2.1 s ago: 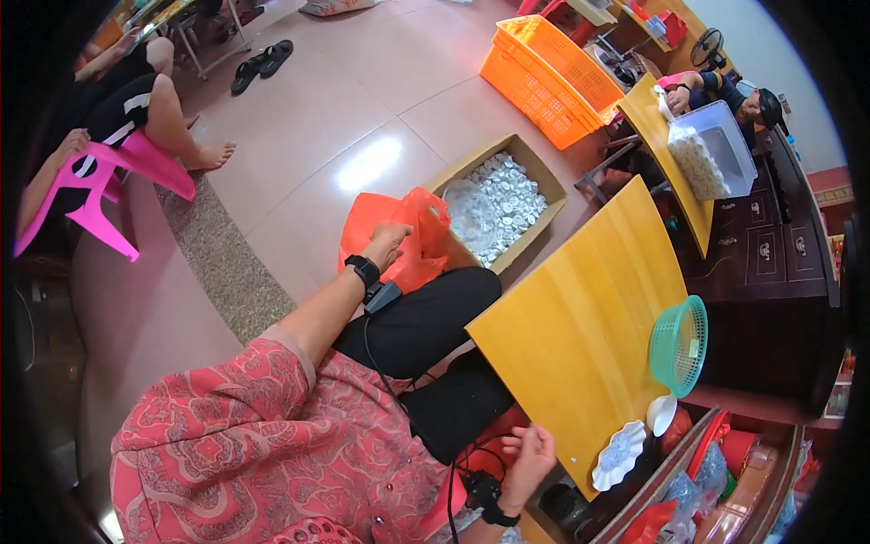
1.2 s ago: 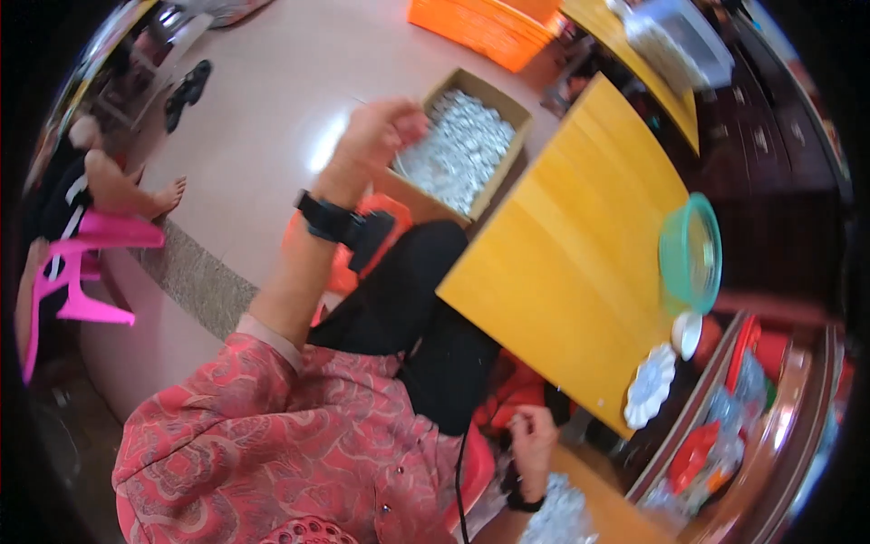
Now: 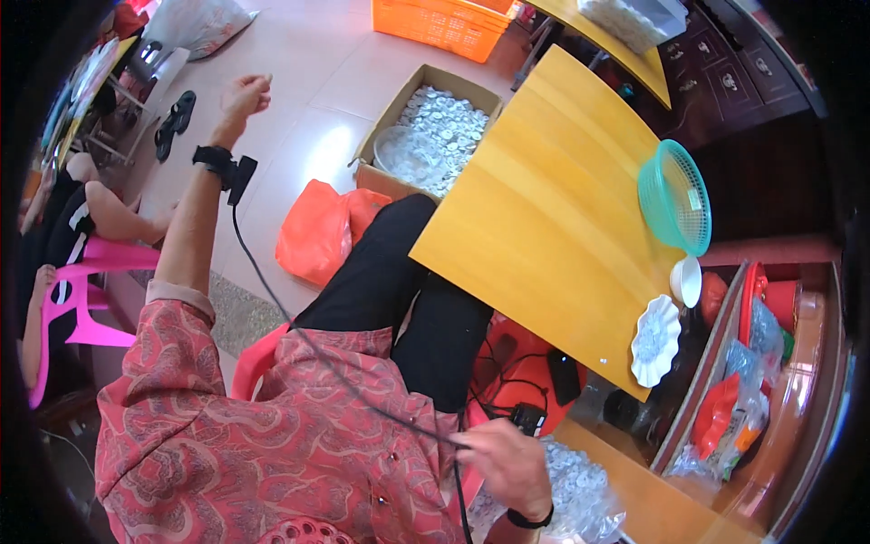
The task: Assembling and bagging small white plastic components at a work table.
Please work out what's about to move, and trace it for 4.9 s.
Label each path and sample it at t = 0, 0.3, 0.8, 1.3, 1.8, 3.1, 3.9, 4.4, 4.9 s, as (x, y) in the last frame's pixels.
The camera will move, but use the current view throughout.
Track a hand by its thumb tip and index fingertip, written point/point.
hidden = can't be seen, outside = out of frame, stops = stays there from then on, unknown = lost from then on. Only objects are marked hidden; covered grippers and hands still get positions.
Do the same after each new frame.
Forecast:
clear plastic bowl: (409, 155) (409, 155) (407, 152) (413, 169) (424, 150) (652, 229) stops
green plastic basket: (674, 197) (674, 197) (674, 197) (674, 197) (674, 197) (708, 213) (663, 180) (648, 175) (665, 150)
cardboard box of white plastic parts: (428, 136) (428, 136) (428, 136) (428, 136) (428, 136) (428, 136) (440, 150) (415, 144) (415, 130)
left hand: (268, 76)/(271, 81) (311, 152)/(311, 151) (408, 181)/(399, 179) (413, 189)/(399, 185) (391, 145)/(393, 157) (383, 143)/(386, 139) (412, 191)/(397, 195) (373, 165)/(372, 171) (371, 141)/(367, 146)
right hand: (470, 446)/(468, 432) (341, 392)/(329, 356) (375, 362)/(374, 326) (413, 339)/(417, 304) (546, 265)/(540, 254) (692, 237)/(683, 229) (656, 193)/(652, 186) (658, 187)/(655, 186) (512, 206)/(507, 200)

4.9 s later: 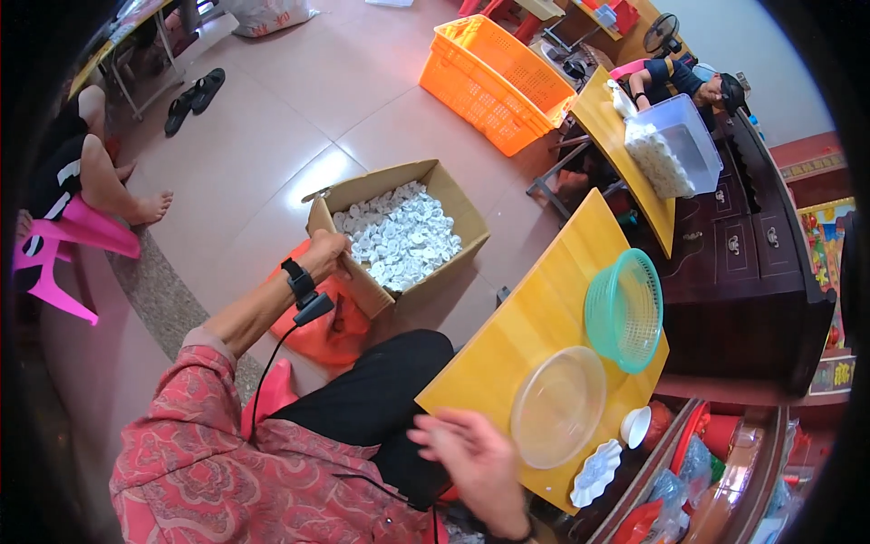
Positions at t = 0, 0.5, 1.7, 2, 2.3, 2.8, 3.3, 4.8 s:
cardboard box of white plastic parts: (396, 234) (399, 231) (593, 249) (719, 243) (742, 247) (764, 269) (768, 286) (777, 317)
left hand: (349, 244)/(343, 249) (324, 248)/(318, 249) (461, 285)/(463, 180) (763, 230)/(781, 188) (810, 229)/(808, 206) (835, 293)/(833, 261) (837, 325)/(840, 302) (832, 371)/(838, 363)
right hand: (440, 429)/(440, 411) (407, 269)/(425, 276) (508, 315)/(507, 326) (651, 327)/(644, 331) (707, 322)/(695, 321) (723, 316)/(721, 316) (726, 320)/(725, 312) (729, 337)/(731, 323)

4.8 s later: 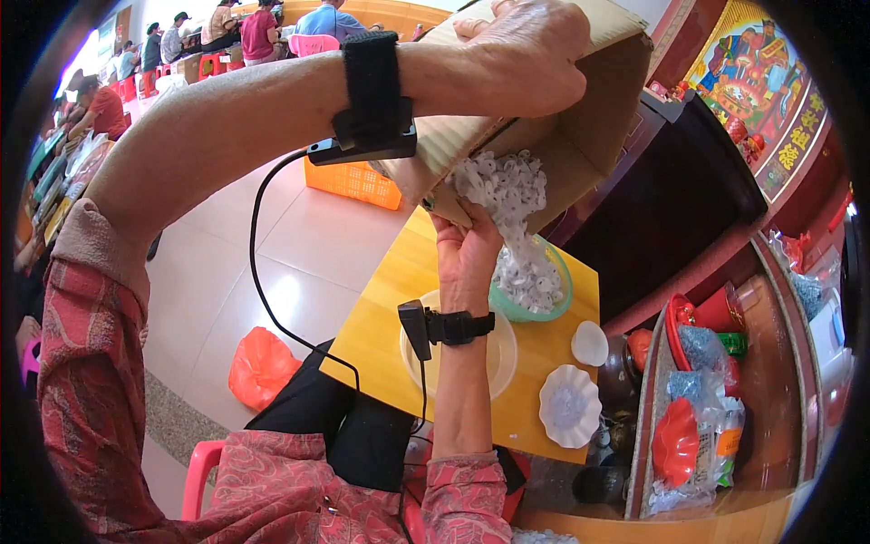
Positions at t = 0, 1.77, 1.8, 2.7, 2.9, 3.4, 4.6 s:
cardboard box of white plastic parts: (523, 129) (352, 160) (348, 161) (474, 213) (481, 217) (474, 216) (446, 216)
left hand: (564, 39)/(575, 26) (232, 85)/(283, 27) (224, 85)/(282, 23) (380, 200)/(485, 30) (390, 202)/(498, 57) (376, 201)/(470, 52) (284, 225)/outside
right hand: (470, 199)/(466, 186) (347, 252)/(337, 261) (344, 256)/(334, 266) (360, 296)/(367, 277) (362, 296)/(369, 277) (356, 299)/(368, 278) (348, 295)/(356, 277)

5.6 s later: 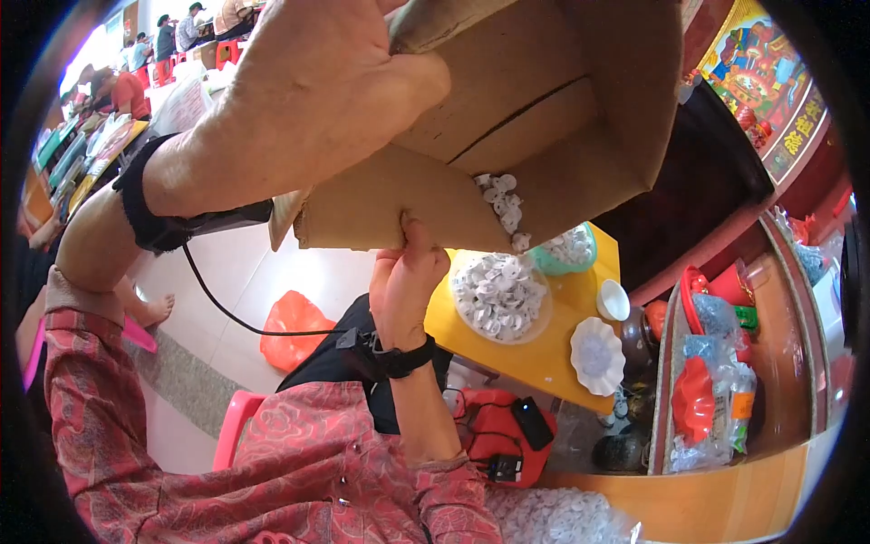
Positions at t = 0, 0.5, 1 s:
cardboard box of white plastic parts: (496, 122) (487, 117) (508, 107)
left hand: (426, 60)/outside (386, 47)/outside (451, 34)/outside
right hand: (413, 219)/(413, 205) (410, 207)/(409, 201) (441, 183)/(448, 178)

